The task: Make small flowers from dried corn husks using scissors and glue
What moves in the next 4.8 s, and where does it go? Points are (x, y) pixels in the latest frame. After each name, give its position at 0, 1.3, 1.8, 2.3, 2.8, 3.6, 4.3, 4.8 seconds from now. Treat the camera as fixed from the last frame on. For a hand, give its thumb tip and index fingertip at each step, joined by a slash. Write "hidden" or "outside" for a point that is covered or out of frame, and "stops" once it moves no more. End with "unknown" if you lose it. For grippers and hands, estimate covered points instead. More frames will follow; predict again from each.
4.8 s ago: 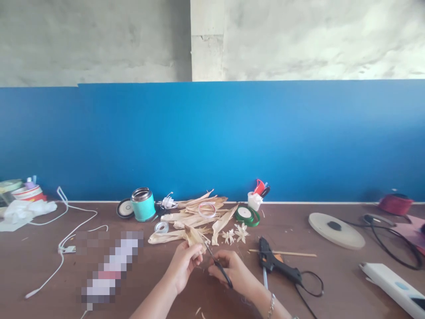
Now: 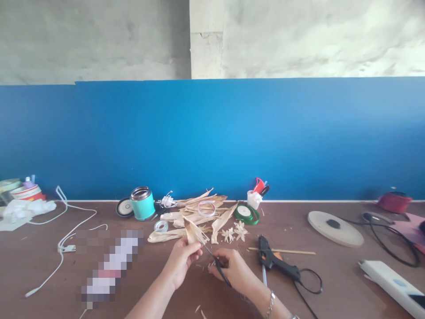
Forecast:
dried corn husk piece: (193, 233) (193, 234) (193, 234) (194, 236) (196, 239) (198, 241) (198, 242) (190, 234)

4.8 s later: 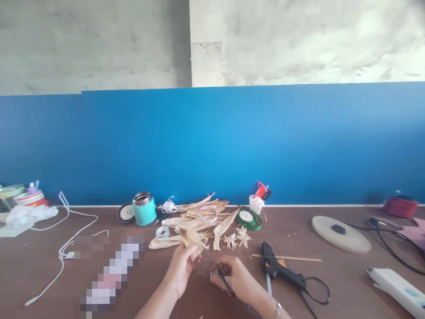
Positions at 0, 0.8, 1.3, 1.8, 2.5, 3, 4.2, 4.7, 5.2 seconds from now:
left hand: (200, 245)/(195, 243) (199, 245)/(196, 244) (201, 250)/(201, 248) (202, 250)/(200, 247) (202, 247)/(199, 247) (205, 252)/(202, 251) (207, 259)/(205, 253) (202, 246)/(201, 246) (198, 240)/(196, 241)

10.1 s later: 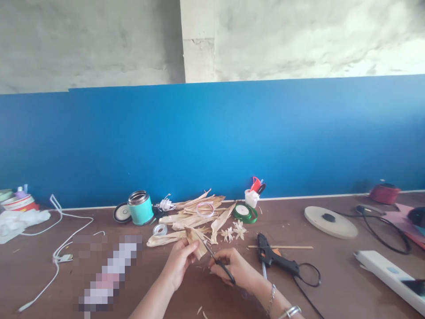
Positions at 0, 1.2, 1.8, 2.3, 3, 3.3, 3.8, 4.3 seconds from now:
left hand: (200, 241)/(198, 245) (201, 245)/(200, 236) (199, 241)/(196, 236) stops

